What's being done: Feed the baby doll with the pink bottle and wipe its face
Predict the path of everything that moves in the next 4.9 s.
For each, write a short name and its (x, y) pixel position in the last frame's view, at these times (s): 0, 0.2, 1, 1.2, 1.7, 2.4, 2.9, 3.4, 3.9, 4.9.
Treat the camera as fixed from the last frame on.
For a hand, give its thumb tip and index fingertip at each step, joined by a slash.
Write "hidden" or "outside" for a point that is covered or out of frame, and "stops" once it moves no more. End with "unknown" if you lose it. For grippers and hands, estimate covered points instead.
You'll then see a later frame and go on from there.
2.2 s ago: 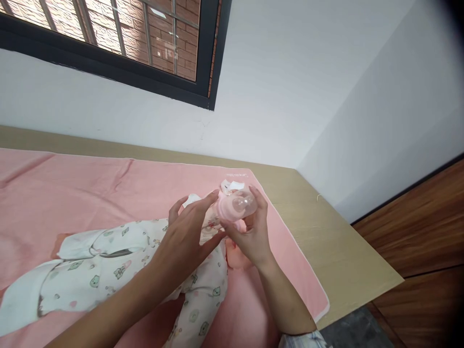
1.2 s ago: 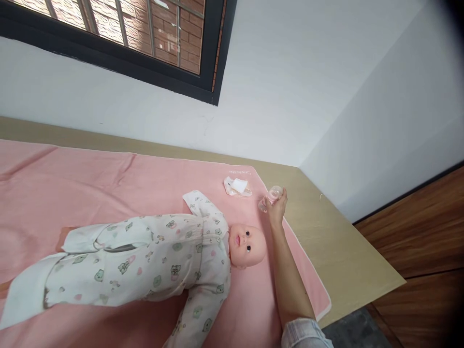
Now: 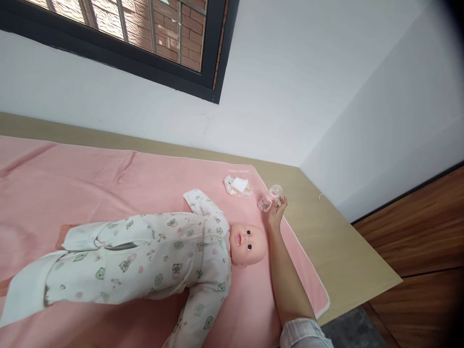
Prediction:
right hand: (275, 200)/(285, 196) (275, 200)/(285, 196) (275, 200)/(284, 196) (276, 200)/(284, 196) (277, 200)/(285, 196) (269, 195)/(283, 185) (267, 199)/(282, 187) (267, 199)/(282, 188) (267, 199)/(282, 188) (265, 196)/(284, 183)

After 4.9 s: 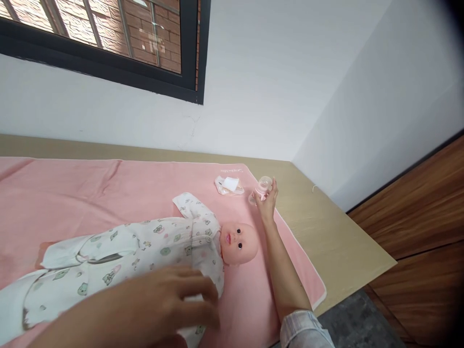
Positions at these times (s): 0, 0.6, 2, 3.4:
pink baby bottle: (259, 192) (222, 203) (146, 193) (125, 204)
clear bottle cap: (265, 184) (229, 190) (264, 184) (252, 202)
left hand: (193, 342)/(218, 336) (203, 229)/(202, 194) (153, 191)/(149, 178) (126, 191)/(92, 164)
right hand: (256, 193)/(273, 179) (214, 217)/(254, 176) (253, 188)/(264, 177) (259, 195)/(263, 192)

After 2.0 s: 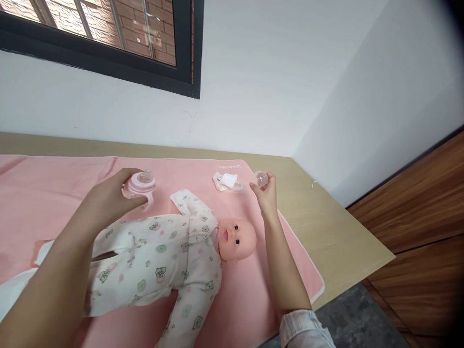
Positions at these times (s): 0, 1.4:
pink baby bottle: (141, 190) (120, 201)
clear bottle cap: (262, 180) (251, 198)
left hand: (148, 188)/(143, 175) (120, 188)/(84, 160)
right hand: (251, 184)/(262, 173) (257, 192)/(261, 189)

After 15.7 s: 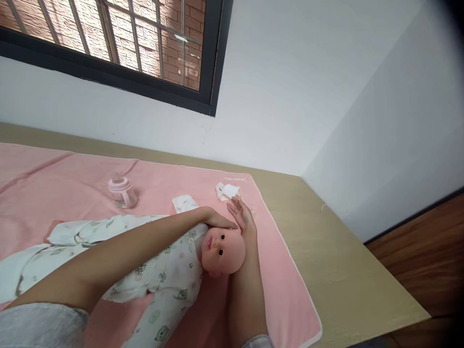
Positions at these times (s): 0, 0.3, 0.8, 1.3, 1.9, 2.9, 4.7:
white wipe: (231, 190) (230, 192) (232, 220) (179, 272) (178, 274) (202, 244) (207, 238)
baby doll in white pajamas: (144, 263) (143, 262) (126, 261) stops
left hand: (239, 228)/(230, 240) (236, 225)/(229, 235) (217, 208)/(222, 197) (179, 266)/(181, 257) (179, 271)/(183, 263) (201, 246)/(209, 250) (202, 237)/(213, 243)
right hand: (242, 206)/(238, 200) (243, 198)/(237, 197) (242, 214)/(243, 212) (187, 272)/(191, 254) (184, 269)/(188, 231) (234, 226)/(235, 226) unknown

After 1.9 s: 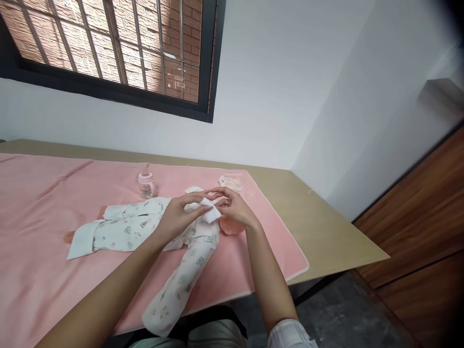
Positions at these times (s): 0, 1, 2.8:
white wipe: (210, 211) (218, 208) (221, 203)
left hand: (211, 208)/(212, 206) (217, 210)/(222, 213) (217, 203)/(225, 208)
right hand: (213, 208)/(211, 191) (238, 204)/(238, 205) unknown

